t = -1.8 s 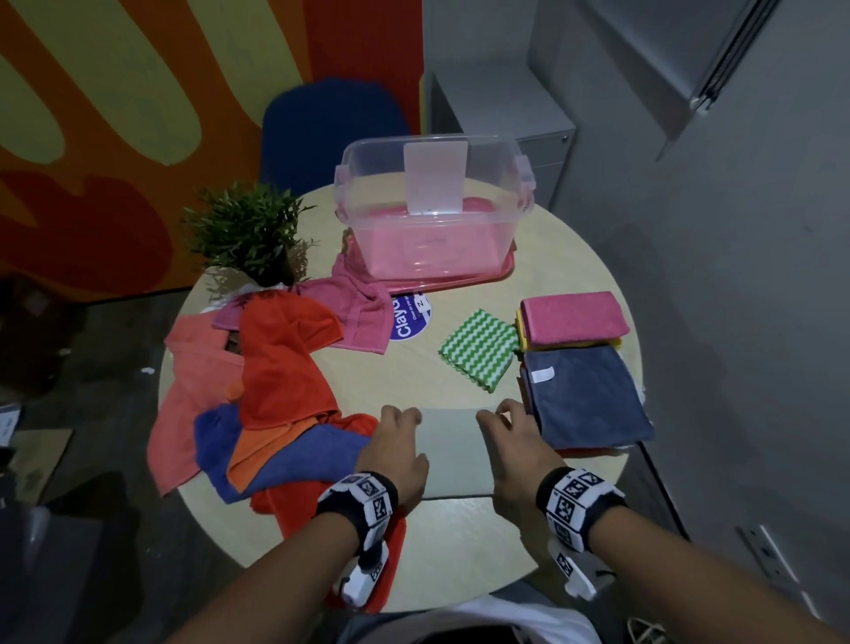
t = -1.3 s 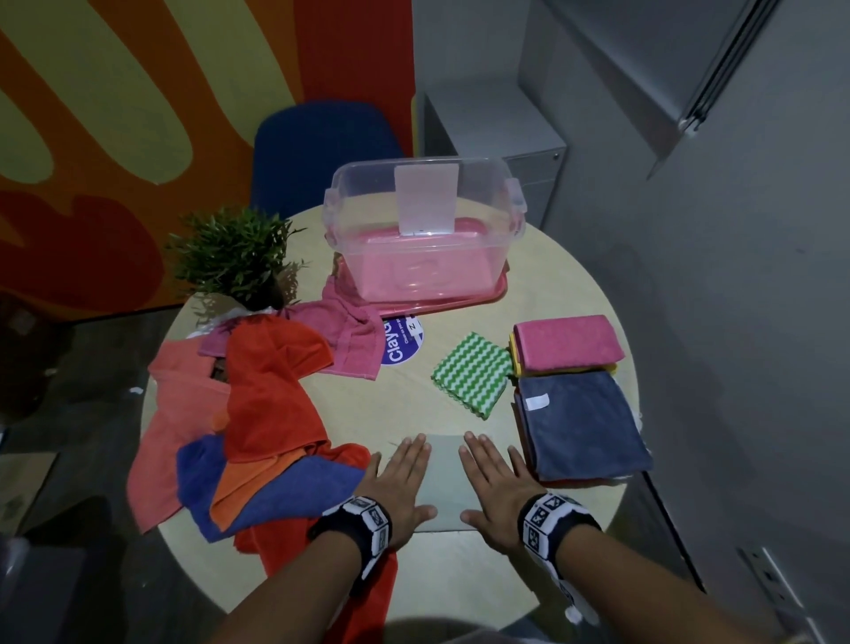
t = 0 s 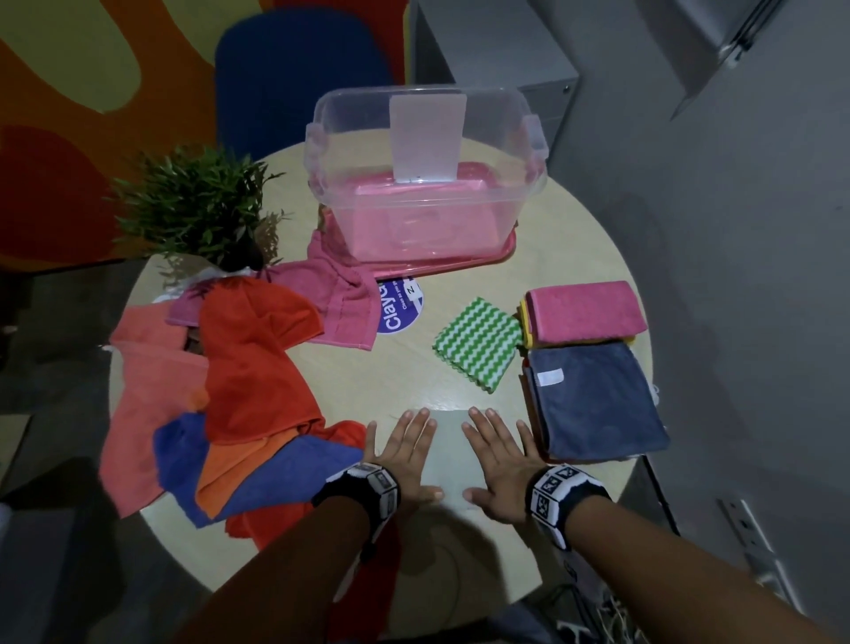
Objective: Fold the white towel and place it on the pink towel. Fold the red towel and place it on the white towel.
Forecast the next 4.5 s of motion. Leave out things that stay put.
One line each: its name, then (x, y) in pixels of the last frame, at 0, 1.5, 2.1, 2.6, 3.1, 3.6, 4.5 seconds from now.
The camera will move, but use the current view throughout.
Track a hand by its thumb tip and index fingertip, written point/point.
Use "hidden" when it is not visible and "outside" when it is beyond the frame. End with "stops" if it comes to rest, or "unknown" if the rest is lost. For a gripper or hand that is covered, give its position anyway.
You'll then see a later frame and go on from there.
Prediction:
white towel: (452, 458) (594, 397) (587, 403) (592, 404) (609, 402) stops
red towel: (256, 359) (256, 359) (256, 359) (256, 359) (256, 359) (250, 356) (366, 289)
left hand: (445, 488)/(427, 421) (581, 406)/(568, 355) (589, 425)/(581, 373) (592, 416)/(586, 366) (397, 410)/(402, 379) (279, 421)/(283, 407) (212, 224)/(241, 197)
right hand: (466, 493)/(468, 425) (630, 396)/(644, 355) (619, 418)/(602, 370) (613, 408)/(602, 365) (483, 406)/(476, 399) (400, 433)/(395, 422) (446, 237)/(441, 224)

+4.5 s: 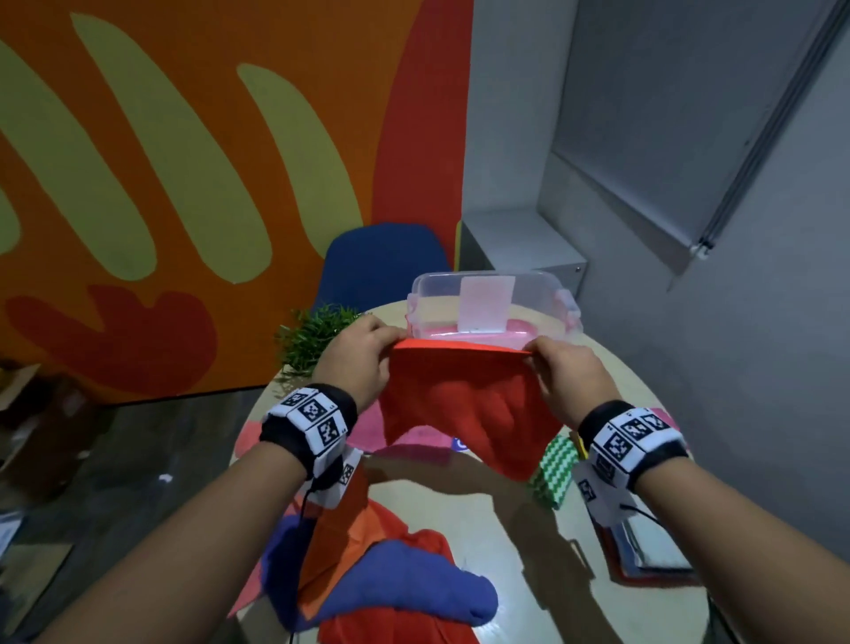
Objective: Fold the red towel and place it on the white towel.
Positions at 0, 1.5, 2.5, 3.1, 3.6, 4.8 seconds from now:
red towel: (467, 398) (479, 482) (478, 513) (477, 514) (479, 508) (488, 448)
left hand: (390, 348)/(407, 334) (375, 393)/(381, 392) (383, 536)/(395, 540) (398, 476)/(397, 466) (399, 485)/(393, 476) (459, 375)/(468, 374)
right hand: (530, 361)/(525, 353) (573, 387)/(572, 385) (567, 546)/(570, 536) (549, 477)/(556, 475) (567, 466)/(563, 467) (537, 396)/(537, 389)

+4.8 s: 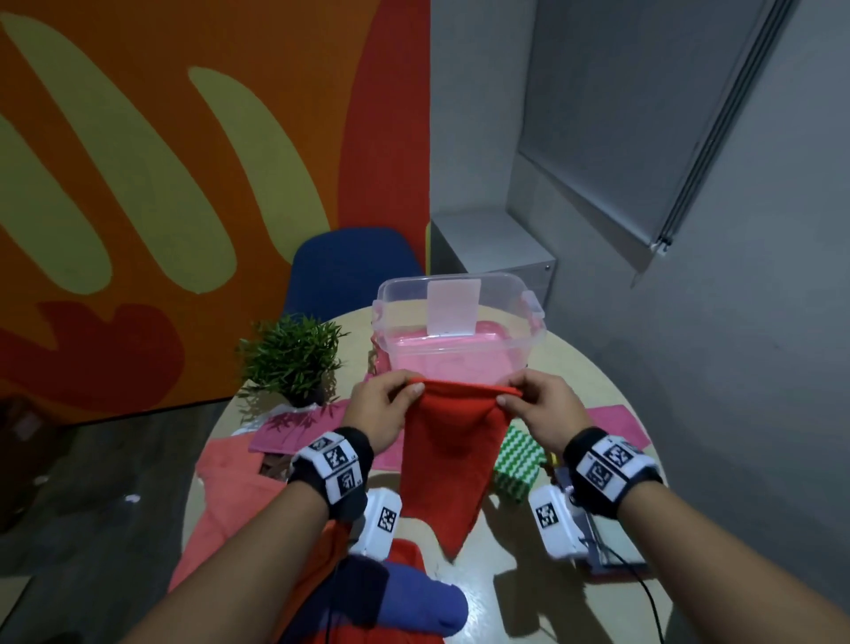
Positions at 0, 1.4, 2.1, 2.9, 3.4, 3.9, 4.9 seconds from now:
red towel: (452, 458) (496, 532) (468, 516) (470, 517) (483, 514) (588, 464) (661, 495)
left hand: (419, 386)/(428, 384) (464, 561)/(440, 518) (434, 558)/(425, 502) (431, 541)/(402, 503) (446, 500)/(445, 493) (524, 465)/(512, 419) (623, 502)/(602, 459)
right hand: (498, 403)/(497, 396) (514, 528)/(512, 501) (499, 528)/(475, 488) (502, 535)/(487, 492) (485, 522)/(494, 499) (586, 470)/(591, 444) (645, 497)/(628, 462)

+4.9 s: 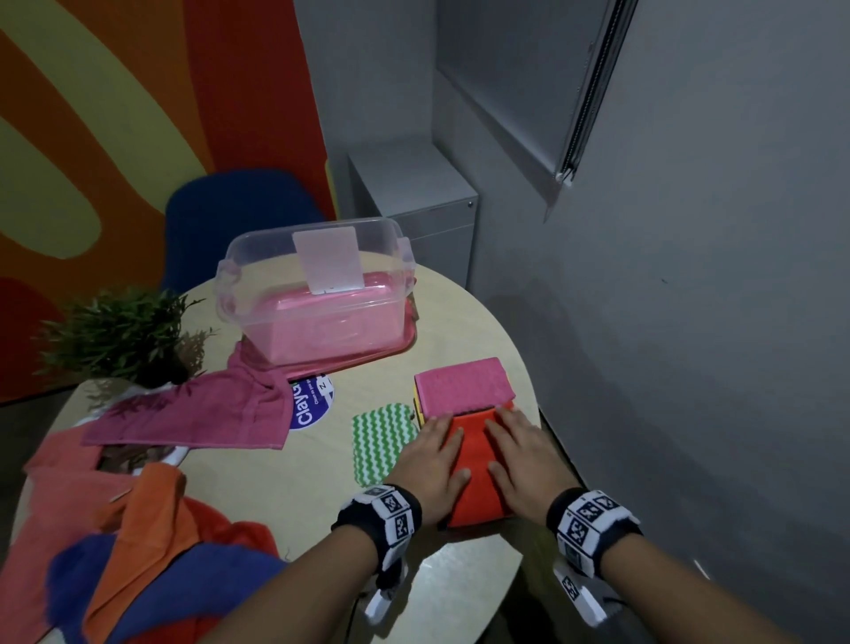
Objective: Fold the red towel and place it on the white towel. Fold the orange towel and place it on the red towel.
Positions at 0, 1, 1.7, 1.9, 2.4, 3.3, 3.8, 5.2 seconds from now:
orange towel: (142, 544) (142, 544) (142, 544) (140, 510) (159, 518) (180, 467) (273, 481) (319, 525)
left hand: (469, 465)/(459, 421) (471, 485)/(458, 434) (276, 512)/(286, 497) (188, 529)/(188, 519) (132, 515)/(137, 509) (27, 390)/(50, 387) (190, 528)/(199, 527) (268, 507)/(266, 478)
right hand: (490, 459)/(486, 421) (480, 480)/(491, 432) (383, 478)/(391, 456) (320, 517)/(330, 504) (210, 533)/(211, 510) (238, 388)/(233, 389) (350, 486)/(338, 487) (366, 483)/(360, 472)

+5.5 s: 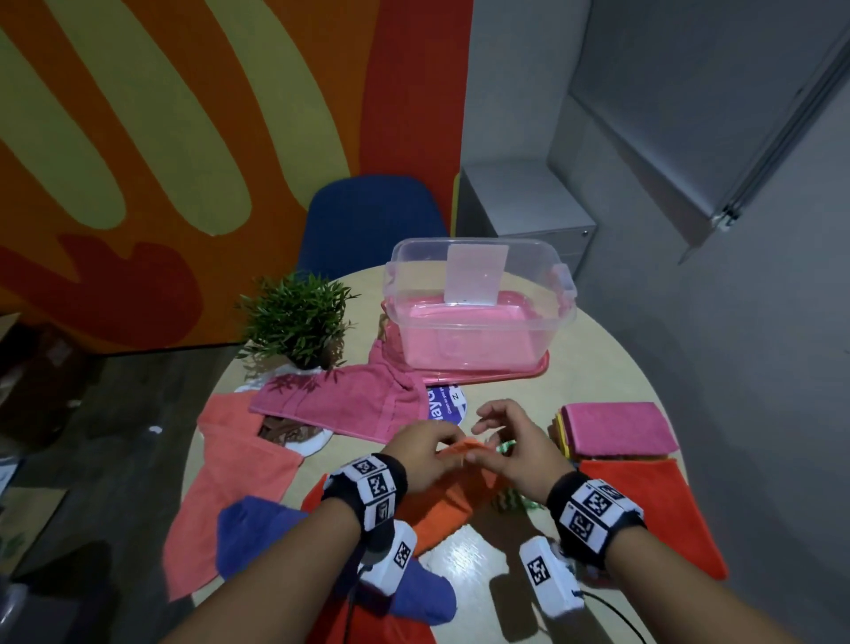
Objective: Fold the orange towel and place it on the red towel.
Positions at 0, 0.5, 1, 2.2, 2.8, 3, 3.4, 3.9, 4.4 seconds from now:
orange towel: (449, 494) (456, 422) (452, 518) (448, 498) (484, 458) (511, 462) (495, 468) (506, 459) (510, 463)
left hand: (468, 459)/(465, 449) (421, 420)/(429, 416) (412, 520)/(412, 527) (424, 503)/(412, 501) (459, 466)/(454, 466) (482, 465)/(476, 457) (475, 467)/(471, 466) (480, 456)/(475, 449) (484, 497)/(498, 488)
right hand: (470, 458)/(478, 421) (486, 430)/(476, 418) (490, 549)/(486, 504) (467, 505)/(473, 499) (509, 461)/(516, 445) (534, 472)/(536, 454) (527, 470)/(524, 453) (534, 454)/(534, 441) (540, 476)/(536, 478)

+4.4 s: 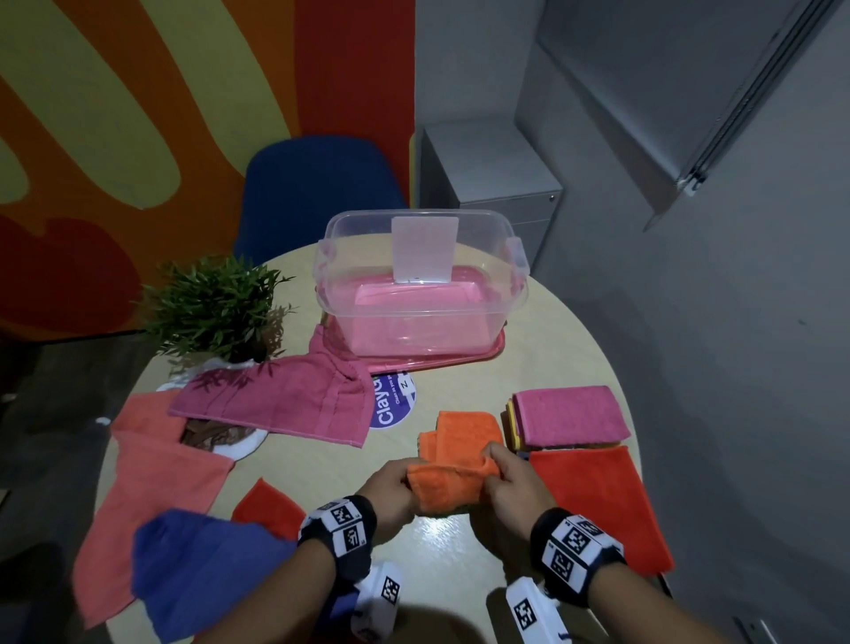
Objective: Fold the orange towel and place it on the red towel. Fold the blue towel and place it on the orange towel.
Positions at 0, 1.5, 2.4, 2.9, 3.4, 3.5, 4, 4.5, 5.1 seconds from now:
orange towel: (454, 463) (458, 485) (457, 475) (454, 472) (452, 481) stops
blue towel: (219, 568) (219, 568) (219, 568) (219, 568) (272, 578) (264, 587) (259, 583) (245, 592) (203, 487)
left hand: (426, 502)/(442, 490) (411, 552)/(441, 509) (442, 488)/(423, 493) (395, 485)/(384, 493) (248, 561)/(257, 538) (252, 567)/(254, 536) (234, 551)/(252, 535) (238, 556)/(246, 550) (115, 402)/(126, 397)
right hand: (485, 476)/(480, 480) (494, 482)/(493, 470) (495, 488)/(484, 460) (461, 492)/(463, 461) (356, 559)/(363, 541) (331, 570)/(348, 536) (326, 578)/(349, 532) (287, 613)/(315, 540) (338, 433)/(324, 428)

